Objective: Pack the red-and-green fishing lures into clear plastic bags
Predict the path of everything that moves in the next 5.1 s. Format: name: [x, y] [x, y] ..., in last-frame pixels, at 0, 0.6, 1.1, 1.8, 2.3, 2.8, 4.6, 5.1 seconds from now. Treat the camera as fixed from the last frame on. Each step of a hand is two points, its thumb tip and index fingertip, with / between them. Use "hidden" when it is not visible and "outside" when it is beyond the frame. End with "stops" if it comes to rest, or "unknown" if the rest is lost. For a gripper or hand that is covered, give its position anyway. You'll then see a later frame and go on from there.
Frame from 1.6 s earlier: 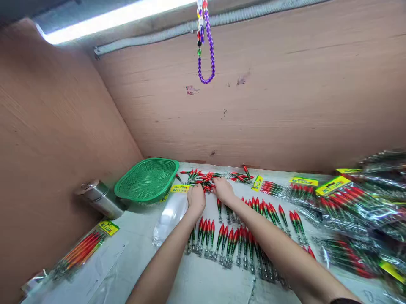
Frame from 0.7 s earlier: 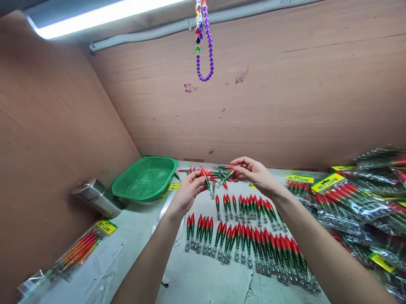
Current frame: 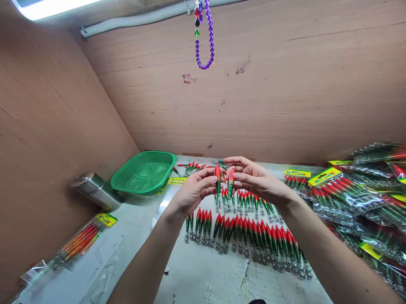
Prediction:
red-and-green fishing lure: [230, 185] [213, 193] [213, 195] [214, 198] stops
red-and-green fishing lure: hidden hidden hidden [225, 175] [238, 177] [239, 180] [244, 235] [221, 241]
red-and-green fishing lure: hidden hidden hidden hidden hidden [193, 160] [200, 194] [200, 194]
left hand: [217, 177]/[220, 171] [206, 185]/[203, 184] [214, 197]/[210, 196] [204, 183]/[199, 180] [201, 172]/[199, 167] [196, 161]/[194, 157] [237, 245]/[246, 236] [217, 244]/[228, 247]
right hand: [231, 174]/[223, 163] [209, 186]/[211, 181] [206, 185]/[204, 179] [227, 180]/[219, 182] [245, 183]/[233, 184] [246, 187]/[234, 188] [246, 243]/[250, 240] unknown

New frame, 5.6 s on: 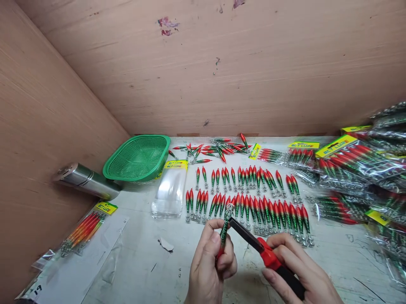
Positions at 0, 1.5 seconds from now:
red-and-green fishing lure: [224, 233] [220, 223]
left hand: [217, 229]/[228, 228] [215, 230]/[219, 224]

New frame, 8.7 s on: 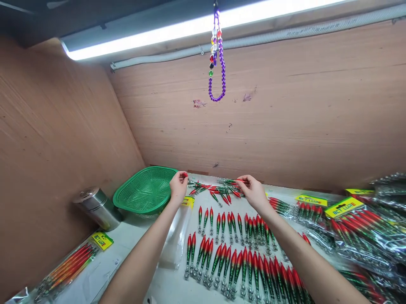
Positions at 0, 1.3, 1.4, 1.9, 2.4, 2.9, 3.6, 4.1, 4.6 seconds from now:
red-and-green fishing lure: [189, 180] [243, 215] [244, 218] [242, 218] [212, 225] [189, 218] [200, 216] [197, 219] [197, 219]
red-and-green fishing lure: [233, 182] [260, 219] [260, 219] [265, 220] [261, 238] [262, 239] hidden hidden hidden
red-and-green fishing lure: hidden hidden hidden hidden hidden hidden hidden [202, 191] [194, 179]
left hand: [191, 175]/[190, 172] [246, 215]/[244, 202] [248, 218]/[245, 204] [243, 215]/[238, 201] [215, 226]/[212, 209] [195, 209]/[192, 206] [207, 210]/[203, 206] [206, 202]/[205, 196] [201, 179]/[201, 177]
right hand: [234, 180]/[234, 178] [264, 215]/[263, 202] [263, 216]/[262, 203] [266, 214]/[267, 206] [260, 230]/[260, 218] [260, 230]/[260, 218] [226, 214]/[230, 207] [210, 197]/[213, 193] [212, 190]/[214, 189]

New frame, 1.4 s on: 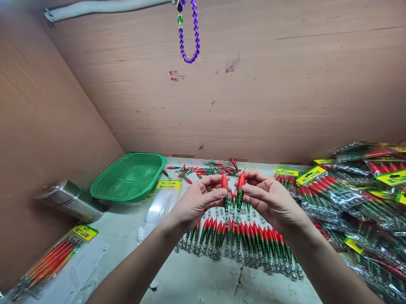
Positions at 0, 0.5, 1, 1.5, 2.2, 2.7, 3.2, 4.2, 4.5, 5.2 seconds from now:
red-and-green fishing lure: [225, 192] [223, 193] [197, 203] [176, 200] [188, 197] [185, 200] [185, 200] hidden hidden hidden
red-and-green fishing lure: [240, 192] [246, 192] [242, 208] [243, 209] hidden hidden hidden hidden hidden hidden
red-and-green fishing lure: hidden hidden hidden hidden hidden [189, 173] [178, 162] [198, 189] [195, 196] hidden
red-and-green fishing lure: hidden hidden hidden hidden hidden [200, 176] [204, 174] [232, 193] [269, 202] [309, 262]
left hand: [230, 192]/[227, 180] [225, 189]/[222, 178] [201, 203]/[198, 189] [182, 191]/[179, 189] [194, 190]/[191, 187] [193, 183]/[192, 178] [186, 162]/[186, 159] [202, 185]/[202, 181] [200, 187]/[197, 185] [193, 205]/[192, 202]
right hand: [243, 188]/[244, 177] [246, 187]/[248, 180] [241, 202]/[242, 191] [241, 202]/[242, 192] [211, 191]/[215, 186] [197, 178]/[200, 174] [198, 171]/[200, 171] [231, 194]/[238, 194] [265, 202]/[270, 200] [307, 262]/[311, 262]

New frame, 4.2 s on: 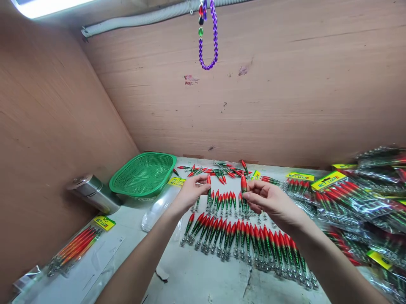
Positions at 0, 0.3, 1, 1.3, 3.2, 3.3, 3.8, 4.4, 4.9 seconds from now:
red-and-green fishing lure: [209, 188] [204, 195] hidden hidden hidden hidden hidden hidden hidden
red-and-green fishing lure: [244, 193] [282, 204] [327, 269] hidden [339, 265] stops
red-and-green fishing lure: hidden hidden hidden hidden hidden hidden hidden [217, 173] [229, 179]
red-and-green fishing lure: [244, 166] [244, 166] [244, 166] [244, 166] [244, 166] [244, 166] [246, 166] [255, 165] [262, 165]
left hand: [213, 185]/[212, 181] [209, 187]/[206, 185] [203, 204]/[202, 201] [208, 205]/[206, 202] [207, 212]/[206, 207] [207, 203]/[207, 198] [222, 173]/[216, 171] [219, 167]/[219, 167] [232, 181]/[229, 178]
right hand: [243, 194]/[249, 195] [278, 204]/[282, 203] [323, 272]/[328, 272] [329, 258]/[328, 260] outside [392, 182]/[394, 179] [245, 168]/[247, 165] [249, 166]/[251, 162] [255, 165]/[256, 160]

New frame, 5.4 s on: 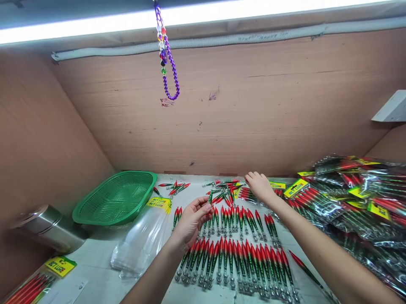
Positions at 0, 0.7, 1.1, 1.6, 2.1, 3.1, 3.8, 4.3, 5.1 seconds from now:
red-and-green fishing lure: [210, 201] [207, 211] [178, 229] [182, 234] [206, 237] [214, 242] [170, 218] stops
red-and-green fishing lure: [245, 185] [265, 208] [294, 270] [297, 276] stops
red-and-green fishing lure: hidden hidden hidden hidden [229, 195] [238, 211] [280, 228] hidden hidden
red-and-green fishing lure: hidden hidden hidden hidden hidden hidden hidden [231, 192] [250, 180]
left hand: [213, 205]/[209, 199] [206, 211]/[199, 198] [183, 223]/[177, 216] [187, 228]/[182, 222] [210, 231]/[205, 222] [219, 238]/[215, 227] [175, 209]/[172, 210] [221, 194]/[217, 191] [204, 171]/[203, 169]
right hand: [241, 176]/[240, 171] [264, 210]/[256, 201] [293, 267]/[298, 264] [295, 255]/[302, 262] [228, 199]/[226, 193] [250, 224]/[234, 218] [286, 228]/[281, 234] [226, 193]/[227, 189] [248, 177]/[246, 176]

